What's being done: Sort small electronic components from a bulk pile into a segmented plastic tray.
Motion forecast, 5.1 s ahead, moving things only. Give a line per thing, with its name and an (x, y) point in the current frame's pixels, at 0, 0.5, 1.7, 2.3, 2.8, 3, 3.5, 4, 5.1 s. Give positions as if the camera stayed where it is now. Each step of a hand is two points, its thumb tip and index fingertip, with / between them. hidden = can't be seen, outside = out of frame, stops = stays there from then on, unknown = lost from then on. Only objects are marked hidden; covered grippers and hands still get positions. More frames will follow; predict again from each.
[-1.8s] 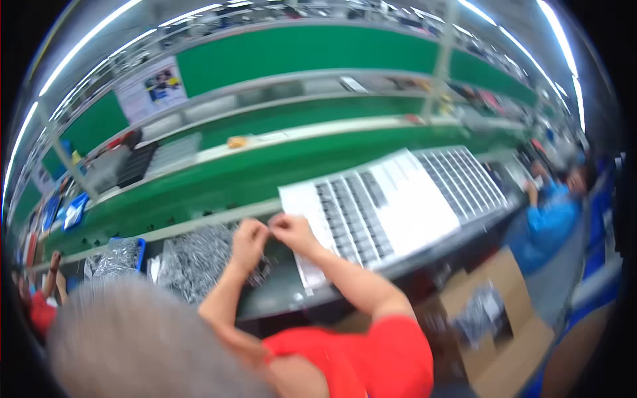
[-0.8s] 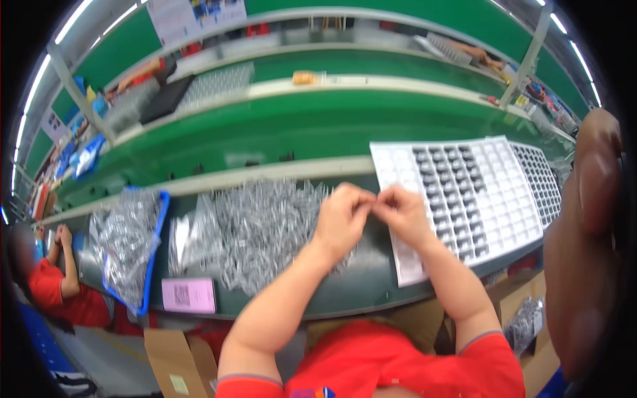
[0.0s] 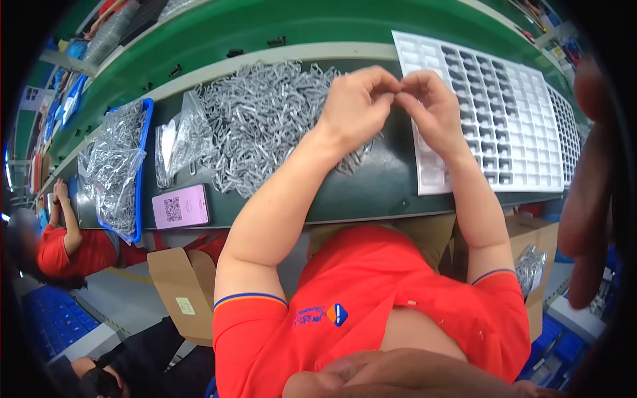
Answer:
small black plastic housing: hidden (409, 93) hidden hidden hidden (370, 31) stops
small black plastic housing: hidden hidden hidden hidden (343, 50) (334, 87) (353, 95) (355, 101) (310, 38)
gray oval plastic clip: hidden hidden hidden hidden (397, 82) (390, 87) (388, 88) (392, 95) hidden
left hand: (387, 104)/(396, 100) (388, 99)/(393, 91) (446, 51)/(455, 31) (455, 99)/(457, 99) (394, 47)/(388, 45) (370, 83)/(370, 77) (388, 102)/(387, 82) (384, 102)/(388, 89) (455, 105)/(461, 101)
right hand: (401, 103)/(406, 92) (400, 102)/(407, 86) (362, 141)/(361, 132) (363, 116)/(365, 96) (404, 83)/(400, 78) (398, 86)/(393, 81) (400, 87)/(401, 85) (394, 95)/(398, 88) (371, 148)/(354, 143)

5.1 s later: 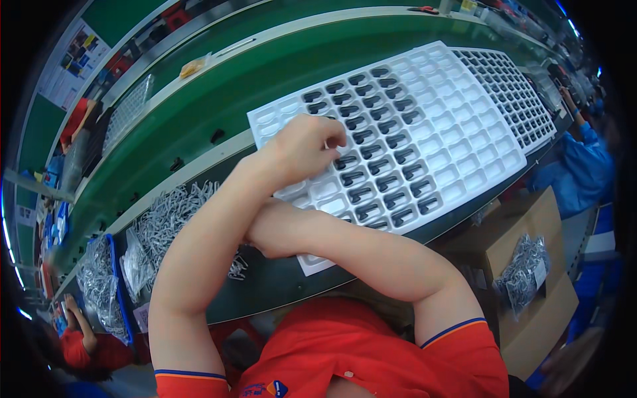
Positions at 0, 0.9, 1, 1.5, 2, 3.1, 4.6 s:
small black plastic housing: hidden hidden (332, 117) (213, 181) (234, 191) (257, 182) (174, 171)
gray oval plastic clip: hidden hidden hidden hidden (236, 189) hidden (181, 166)
brown cardboard box: (159, 359) (159, 359) (159, 359) (159, 359) (159, 359) (159, 359) (204, 359)
black pouch: hidden hidden hidden (176, 363) (176, 363) (176, 363) (156, 371)
left hand: (330, 152)/(337, 142) (343, 148)/(351, 140) (328, 125)/(334, 112) (216, 190)/(210, 182) (245, 200)/(243, 191) (257, 194)/(259, 183) (188, 364)/(190, 367)
right hand: (261, 238)/(246, 239) (255, 231)/(242, 220) (258, 223)/(248, 212) (254, 222)/(250, 218) (244, 187)/(246, 181) (266, 184)/(262, 172) (265, 185)/(266, 184)

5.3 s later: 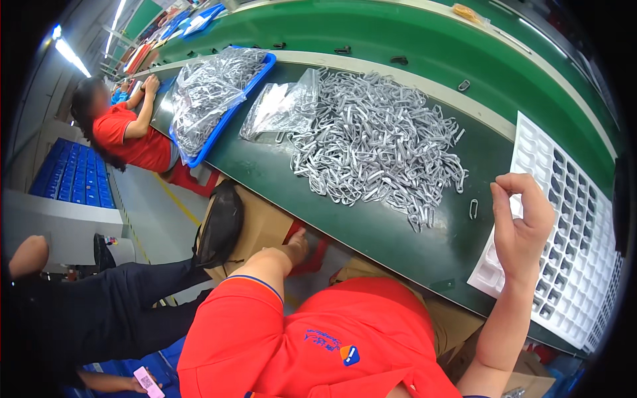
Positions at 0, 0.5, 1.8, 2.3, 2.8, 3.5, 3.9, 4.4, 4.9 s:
small black plastic housing: hidden (514, 268) (514, 268) (512, 228) (504, 185) (491, 120) (489, 167) stops
gray oval plastic clip: (474, 209) (474, 209) (474, 209) (474, 209) (474, 209) (496, 187) (509, 172) (493, 171) (492, 170)
black pouch: (221, 225) (252, 209) hidden hidden hidden hidden hidden hidden hidden
left hand: (300, 256)/(305, 249) (314, 246)/(320, 237) (463, 291)/(473, 291) (506, 251)/(515, 248) (502, 194)/(507, 187) (490, 126)/(490, 118) (487, 173)/(487, 164) (483, 174)/(487, 168) (479, 165)/(486, 156)
right hand: (500, 185)/(504, 185) (583, 283)/(600, 257) unknown

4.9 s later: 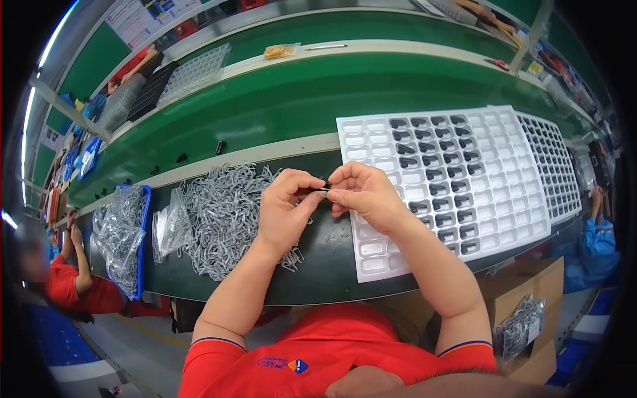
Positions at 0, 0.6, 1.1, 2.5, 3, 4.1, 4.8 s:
small black plastic housing: (324, 187) (326, 192) (300, 169) hidden hidden (257, 154) (257, 154)
small black plastic housing: hidden hidden hidden (434, 204) hidden (325, 188) (291, 122)
left hand: (317, 192)/(317, 181) (324, 198)/(327, 183) (293, 172)/(295, 161) (416, 194)/(425, 193) (273, 167)/(273, 163) (319, 193)/(322, 179) (283, 123)/(287, 118)
right hand: (331, 189)/(331, 188) (334, 190)/(337, 189) (324, 201)/(319, 195) (292, 215)/(291, 209) (309, 214)/(305, 203) (328, 189)/(333, 186) (306, 216)/(306, 206)

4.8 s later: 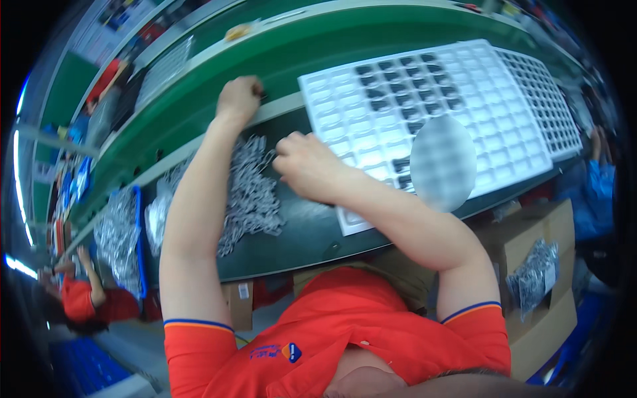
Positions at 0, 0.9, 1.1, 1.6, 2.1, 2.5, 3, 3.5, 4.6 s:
small black plastic housing: (261, 93) (237, 105) stops
small black plastic housing: hidden (356, 88) (275, 113) (277, 133) (284, 144) (292, 143) (267, 116) hidden hidden
gray oval plastic clip: hidden hidden hidden (286, 168) (291, 144) (298, 145) (265, 117) hidden hidden
left hand: (253, 95)/(257, 90) (345, 97)/(345, 89) (273, 126)/(268, 123) (274, 136)/(273, 128) (293, 150)/(292, 133) (293, 152)/(295, 138) (260, 123)/(260, 112) (301, 84)/(305, 73) (248, 145)/(249, 142)
right hand: (288, 179)/(285, 169) (283, 186)/(276, 181) (291, 189)/(291, 187) (298, 171)/(289, 167) (300, 139)/(300, 138) (300, 146)/(305, 141) (307, 179)/(306, 172) (306, 183)/(301, 179) (263, 150)/(265, 145)

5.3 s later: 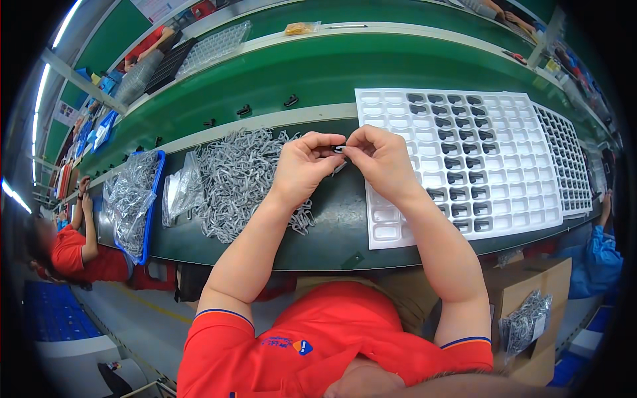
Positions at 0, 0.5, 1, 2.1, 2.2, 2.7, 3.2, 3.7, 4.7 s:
small black plastic housing: (338, 149) (345, 149) (322, 122) (279, 104) (279, 104) (279, 104) (279, 104) (279, 104) hidden
small black plastic housing: hidden hidden hidden hidden (408, 91) (330, 138) (326, 151) (340, 156) hidden
left hand: (341, 158)/(343, 140) (337, 156)/(343, 146) (312, 128)/(316, 115) (406, 101)/(412, 97) (408, 103)/(411, 94) (324, 136)/(323, 135) (322, 158)/(325, 142) (336, 164)/(340, 148) (318, 91)/(319, 81)
right hand: (348, 149)/(351, 148) (346, 153)/(352, 146) (347, 161)/(343, 155) (341, 164)/(331, 151) (351, 158)/(345, 149) (355, 147)/(353, 145) (335, 155)/(337, 151) (343, 159)/(347, 155) (338, 176)/(336, 175)

